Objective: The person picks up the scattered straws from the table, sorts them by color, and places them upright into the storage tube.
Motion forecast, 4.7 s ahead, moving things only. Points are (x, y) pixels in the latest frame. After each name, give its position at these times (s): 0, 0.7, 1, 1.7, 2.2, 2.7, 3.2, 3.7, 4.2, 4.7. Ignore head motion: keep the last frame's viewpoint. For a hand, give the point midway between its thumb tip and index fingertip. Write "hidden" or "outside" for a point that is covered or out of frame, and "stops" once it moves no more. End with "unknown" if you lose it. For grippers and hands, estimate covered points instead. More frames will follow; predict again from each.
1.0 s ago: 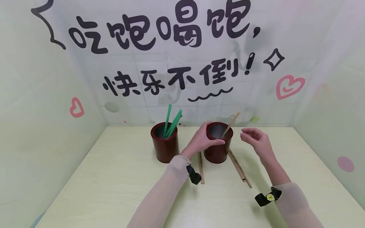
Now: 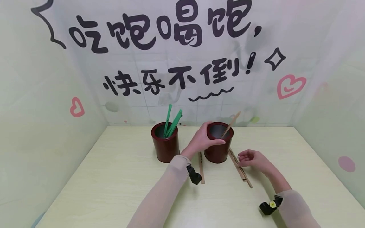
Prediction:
brown paper-wrapped straw: (241, 168) (242, 167) (242, 168) (246, 148) (257, 120) (244, 103) (234, 106) (226, 125) stops
right hand: (232, 160) (232, 162) (233, 161) (243, 149) (252, 125) (237, 110) (230, 113) (237, 119) (242, 130) (237, 143)

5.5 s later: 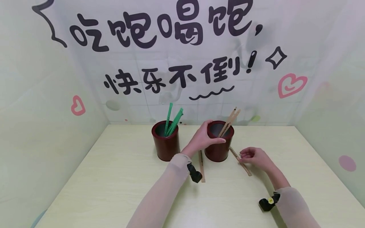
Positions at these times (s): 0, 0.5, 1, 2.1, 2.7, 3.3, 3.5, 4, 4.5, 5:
brown paper-wrapped straw: (240, 160) (241, 159) (246, 146) (246, 96) (228, 123) stops
left hand: (214, 130) (214, 130) (214, 130) (214, 130) (214, 130) (211, 129) (207, 129) (194, 146) (196, 160) (193, 159)
right hand: (234, 157) (235, 159) (242, 147) (232, 113) (226, 118) (227, 128) (224, 130) (222, 131) stops

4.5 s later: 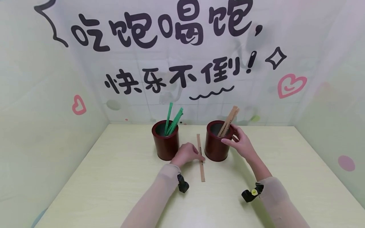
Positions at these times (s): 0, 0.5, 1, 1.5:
brown paper-wrapped straw: (201, 158) (196, 161) (200, 137) (199, 105)
left hand: (196, 159) (193, 159) (193, 144) (197, 117)

